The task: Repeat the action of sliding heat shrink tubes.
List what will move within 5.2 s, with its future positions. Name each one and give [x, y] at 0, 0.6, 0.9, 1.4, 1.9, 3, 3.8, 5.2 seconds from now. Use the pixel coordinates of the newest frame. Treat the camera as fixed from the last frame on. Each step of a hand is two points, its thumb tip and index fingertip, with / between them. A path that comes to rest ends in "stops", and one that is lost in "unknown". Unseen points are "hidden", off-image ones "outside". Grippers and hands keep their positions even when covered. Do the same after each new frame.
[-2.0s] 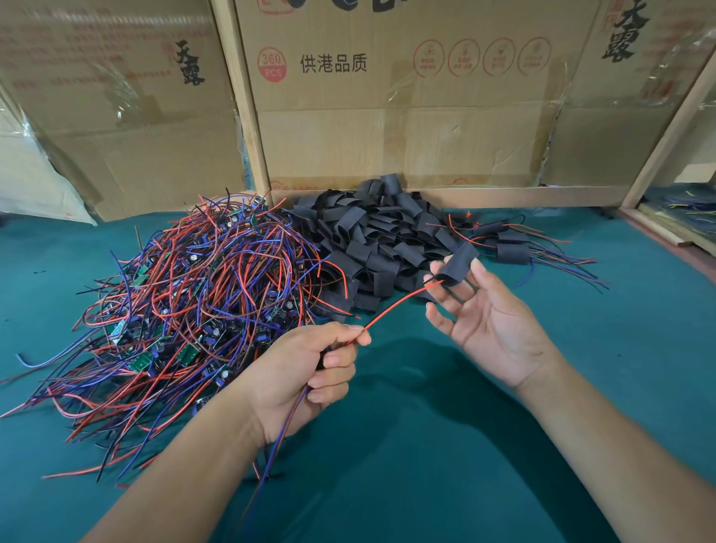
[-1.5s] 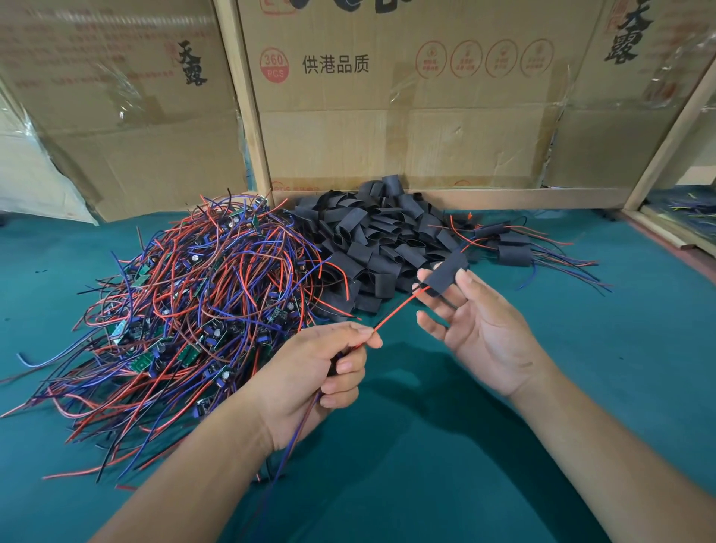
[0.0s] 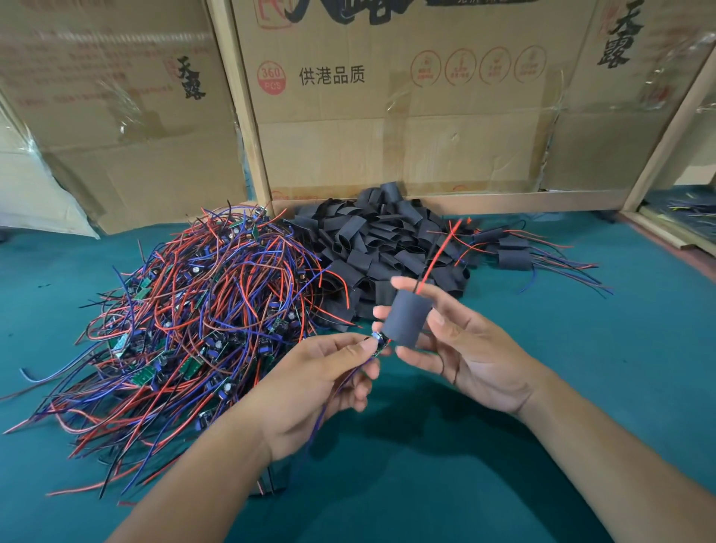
small circuit board with red, black and blue wires: [378, 339] [386, 355] [380, 349] [383, 344] [382, 341] [390, 331] [389, 341] [384, 364]
black heat shrink tube: [406, 318] [413, 334] [416, 325] [406, 321] [406, 322] [400, 327] [393, 338] [385, 363]
left hand: [380, 344]/[388, 358] [388, 360]/[392, 381] [380, 349]/[388, 364] [379, 346]/[375, 352] [376, 344]/[368, 350] [372, 345]/[380, 343] [370, 350]/[355, 343] [386, 361]/[390, 360]
right hand: [421, 313]/[392, 284] [425, 324]/[394, 303] [428, 315]/[402, 305] [412, 315]/[399, 317] [408, 318]/[412, 317] [403, 328]/[392, 315] [402, 330]/[388, 315] [409, 311]/[366, 327]

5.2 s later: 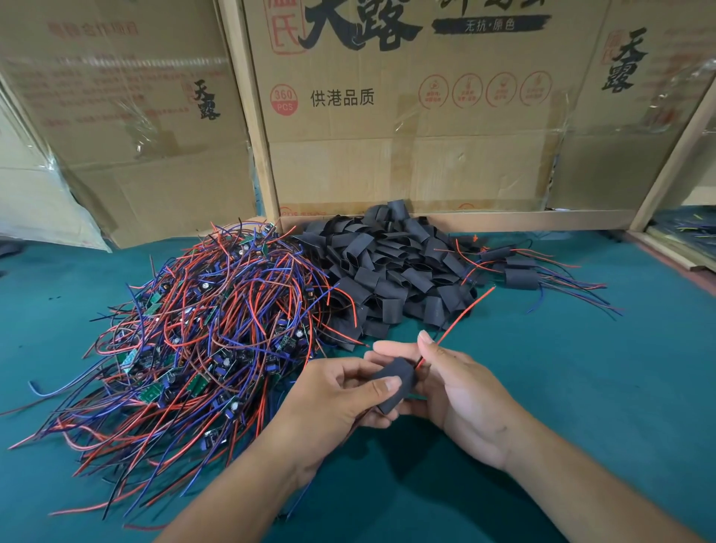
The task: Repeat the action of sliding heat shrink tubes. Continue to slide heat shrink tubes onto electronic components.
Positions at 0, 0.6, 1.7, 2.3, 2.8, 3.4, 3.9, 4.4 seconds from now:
small circuit board with red, black and blue wires: [392, 385] [399, 364] hidden hidden hidden hidden hidden hidden
black heat shrink tube: [393, 384] [400, 362] hidden hidden hidden hidden hidden hidden
small circuit board with red, black and blue wires: hidden hidden hidden [305, 331] [324, 356] [376, 356] [471, 303] [389, 342]
left hand: [395, 382]/[397, 381] [396, 385]/[384, 362] [381, 383]/[363, 387] [381, 394]/[364, 394] [423, 445]/[396, 456] [388, 372]/[377, 388] [392, 370]/[369, 392] [387, 351]/[394, 339]
right hand: [417, 332]/[374, 347] [410, 347]/[411, 358] [300, 291]/[293, 302] [297, 340]/[298, 316] [301, 375]/[324, 354] [378, 366]/[384, 364] [463, 309]/[462, 313] [401, 361]/[394, 335]

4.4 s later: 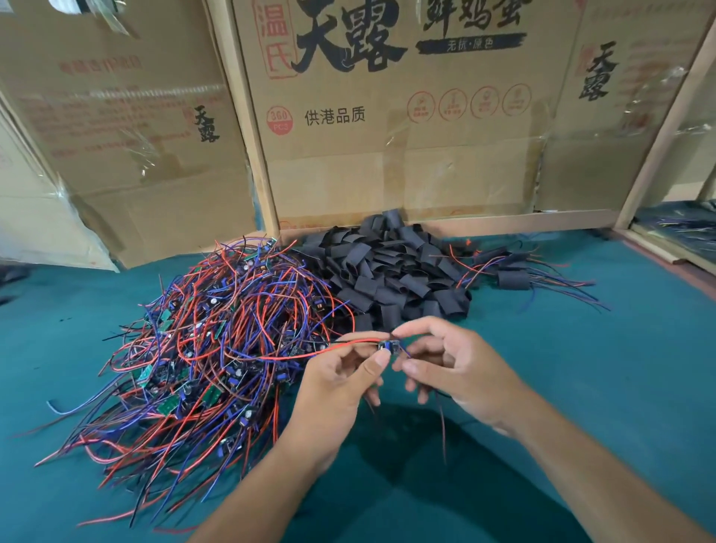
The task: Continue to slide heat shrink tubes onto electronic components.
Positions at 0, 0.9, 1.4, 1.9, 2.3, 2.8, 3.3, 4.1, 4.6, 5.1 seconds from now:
small circuit board with red, black and blue wires: [390, 346] [356, 340] [361, 345] [361, 348] [352, 359] [347, 364] [344, 358] [360, 356] [348, 350] [346, 391]
black heat shrink tube: hidden hidden [470, 318] [449, 322] [427, 326] [388, 347] [410, 336] [387, 389] [395, 380] [438, 388]
left hand: [389, 354]/[395, 343] [352, 329]/[367, 334] [358, 337]/[375, 341] [361, 340]/[377, 336] [361, 348]/[373, 348] [381, 351]/[370, 361] [343, 327]/[357, 337] [345, 321]/[366, 312] [355, 336]/[353, 334] [365, 373]/[355, 381]
right hand: [403, 363]/[395, 339] [436, 340]/[444, 306] [463, 326]/[468, 311] [459, 326]/[473, 309] [422, 337]/[420, 317] [390, 367]/[385, 321] [413, 348]/[394, 333] [388, 389]/[360, 387] [394, 379]/[377, 387] [434, 392]/[425, 403]

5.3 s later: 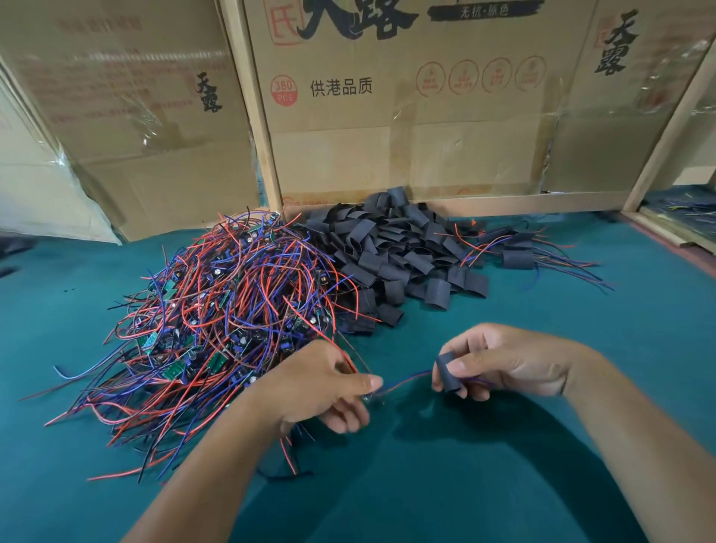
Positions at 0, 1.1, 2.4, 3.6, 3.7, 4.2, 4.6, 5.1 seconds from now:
small circuit board with red, black and blue wires: [349, 401] [337, 458] [341, 442] [377, 343] [375, 343] [379, 341] [385, 341] [388, 337]
black heat shrink tube: [449, 372] [445, 382] [401, 338] [397, 335] stops
left hand: [380, 379]/[363, 395] [415, 386]/[417, 401] [384, 351]/[384, 359] [395, 356]/[375, 347] [395, 357]/[371, 346] [381, 352]/[374, 343] [381, 347]/[372, 347] [379, 341]/[373, 346]
right hand: [445, 373]/[447, 386] [444, 382]/[433, 393] [401, 343]/[388, 338] [400, 345]/[388, 329] [398, 347]/[385, 329] [394, 347]/[382, 327] [396, 347]/[382, 327] [400, 329]/[382, 340]

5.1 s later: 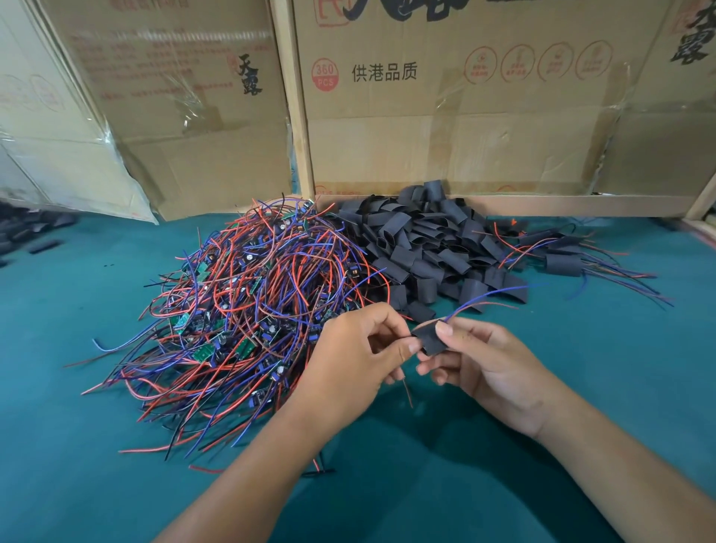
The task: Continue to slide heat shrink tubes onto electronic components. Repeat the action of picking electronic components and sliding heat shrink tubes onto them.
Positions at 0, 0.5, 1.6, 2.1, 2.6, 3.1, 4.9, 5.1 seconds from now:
small circuit board with red, black and blue wires: [425, 339] [431, 335] hidden [560, 283] stops
black heat shrink tube: [431, 337] [435, 333] hidden [560, 283] stops
small circuit board with red, black and blue wires: hidden hidden hidden [296, 339] [285, 291] [444, 280] hidden [453, 394]
left hand: [412, 342]/[406, 346] [413, 340]/[413, 351] [421, 360]/[402, 363] [396, 362]/[395, 355] [414, 368]/[394, 375] [427, 333]/[432, 342] unknown
right hand: [436, 331]/[415, 340] [437, 334]/[437, 325] [381, 282]/[380, 290] [294, 337]/[304, 333] [279, 299]/[291, 301] [456, 288]/[445, 293] unknown

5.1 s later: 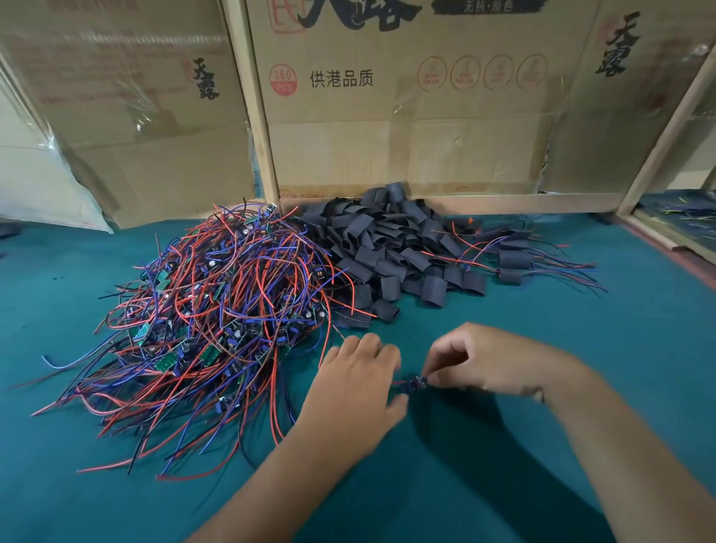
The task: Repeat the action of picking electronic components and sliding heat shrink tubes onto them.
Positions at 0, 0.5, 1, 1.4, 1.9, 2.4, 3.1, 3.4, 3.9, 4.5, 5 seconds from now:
small circuit board with red, black and blue wires: [414, 384] [389, 385] [393, 384] [393, 384] [393, 384] [393, 384] [393, 384] [393, 384] [393, 384] [381, 336] [386, 320]
black heat shrink tube: [385, 310] [385, 310] [401, 295] [415, 282] [426, 308] [427, 307] [426, 318] [415, 328] [431, 316] [525, 255] [451, 298]
left hand: [414, 385]/[401, 364] [382, 380]/[375, 375] [392, 303]/[402, 293] [420, 283]/[412, 287] [424, 317]/[420, 315] [412, 318]/[416, 316] [424, 333]/[416, 308] [419, 341]/[419, 308] [443, 341]/[424, 290] [400, 339]/[377, 338] [401, 328]/[379, 321]
right hand: [428, 381]/[428, 386] [442, 345]/[459, 371] [472, 294]/[477, 310] [460, 285]/[454, 301] [426, 307]/[425, 314] [420, 309]/[402, 301] [426, 300]/[398, 313] [415, 302]/[388, 329] [434, 304]/[410, 316] [533, 246]/[520, 262] [453, 290]/[423, 297]

